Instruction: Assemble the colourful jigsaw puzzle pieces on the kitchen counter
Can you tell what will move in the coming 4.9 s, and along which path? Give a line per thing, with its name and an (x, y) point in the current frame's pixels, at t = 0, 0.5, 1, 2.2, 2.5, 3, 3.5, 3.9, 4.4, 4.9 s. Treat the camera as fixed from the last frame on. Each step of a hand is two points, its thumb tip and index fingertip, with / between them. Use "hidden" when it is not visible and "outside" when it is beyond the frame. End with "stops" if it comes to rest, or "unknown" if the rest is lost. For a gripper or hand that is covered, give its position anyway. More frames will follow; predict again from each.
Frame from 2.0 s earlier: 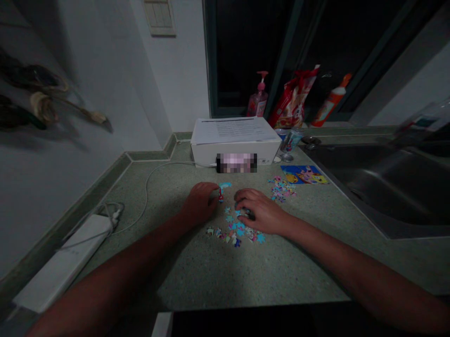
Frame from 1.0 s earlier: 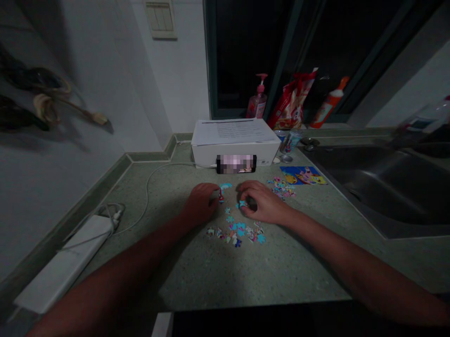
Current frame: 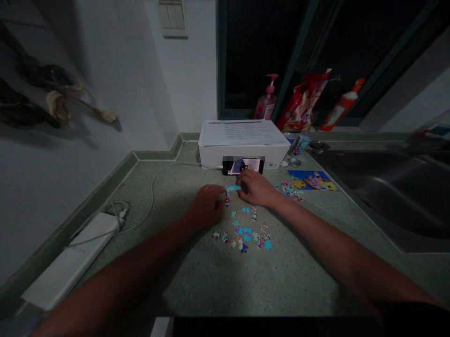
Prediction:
right hand: (240, 191)/(238, 189) (241, 191)/(237, 187) (241, 191)/(237, 189) (241, 190)/(237, 191) (240, 189)/(238, 192) (248, 183)/(242, 181) (261, 192)/(254, 192) (261, 193)/(253, 192) (261, 194)/(253, 193) (261, 195)/(254, 196)

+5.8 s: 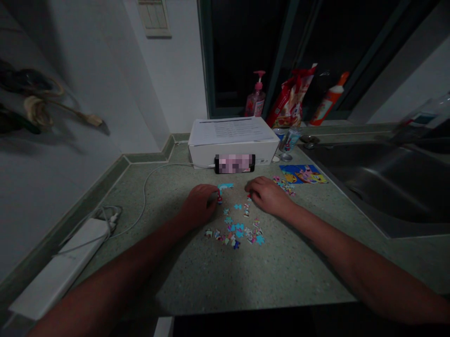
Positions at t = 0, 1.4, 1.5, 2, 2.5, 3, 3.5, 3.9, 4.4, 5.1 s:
right hand: (254, 192)/(246, 193) (240, 199)/(236, 200) (245, 195)/(240, 195) (252, 194)/(244, 194) (251, 194)/(245, 196) (249, 195)/(243, 195) (232, 255)/(237, 247) (235, 247)/(236, 244) (238, 248)/(236, 248) (238, 250)/(236, 247)

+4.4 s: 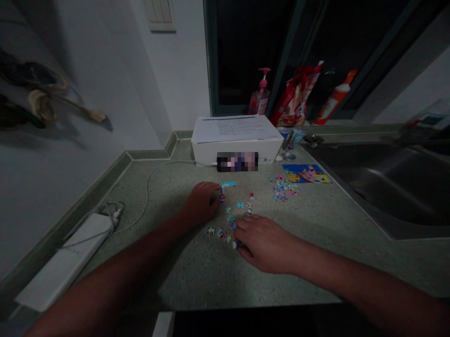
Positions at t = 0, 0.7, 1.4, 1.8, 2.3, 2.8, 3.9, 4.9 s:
dark blue puzzle piece: (238, 243) (237, 243) (238, 242) (238, 243) (239, 243) (234, 221) (223, 203) hidden
right hand: (240, 247)/(238, 246) (241, 248)/(238, 245) (243, 246)/(239, 241) (243, 246)/(239, 243) (244, 247)/(240, 245) (238, 223)/(236, 218) (227, 202)/(225, 202) (227, 214)/(219, 207)

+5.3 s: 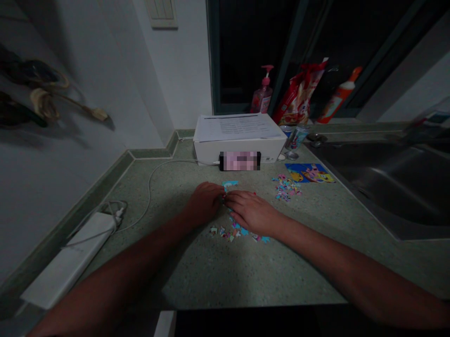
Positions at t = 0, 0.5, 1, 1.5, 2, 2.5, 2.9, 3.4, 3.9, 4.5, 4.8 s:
left hand: (216, 198)/(230, 197) (217, 199)/(227, 196) (217, 199)/(227, 196) (216, 199)/(228, 197) (216, 199)/(230, 196) (218, 204)/(231, 206) (217, 205)/(231, 206) (217, 205)/(230, 207) (218, 203)/(230, 201) (216, 198)/(227, 194) (214, 198)/(226, 192)
right hand: (231, 213)/(221, 207) (231, 213)/(221, 208) (233, 212)/(223, 208) (234, 209)/(226, 206) (244, 197)/(242, 200) stops

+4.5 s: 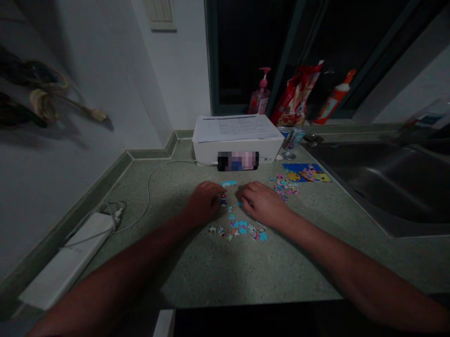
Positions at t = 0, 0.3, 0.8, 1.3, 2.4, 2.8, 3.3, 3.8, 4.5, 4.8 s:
right hand: (243, 198)/(241, 201) (243, 198)/(240, 202) (240, 202)/(237, 204) (246, 196)/(246, 200) (256, 194)/(255, 193) (253, 196)/(253, 195) stops

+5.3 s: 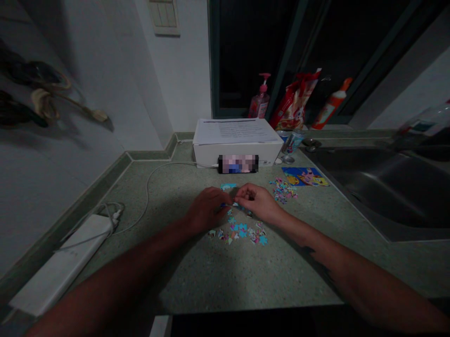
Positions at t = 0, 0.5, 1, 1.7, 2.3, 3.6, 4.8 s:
left hand: (227, 206)/(230, 206) (229, 206)/(231, 205) (228, 207)/(231, 205) (227, 205)/(229, 202) (211, 202)/(223, 201) (212, 204)/(223, 206) (211, 204)/(222, 205)
right hand: (233, 200)/(237, 199) (232, 201)/(234, 201) (231, 203)/(232, 201) (233, 205)/(229, 198) (233, 206)/(230, 201) (229, 207)/(225, 202) (230, 206)/(227, 207)

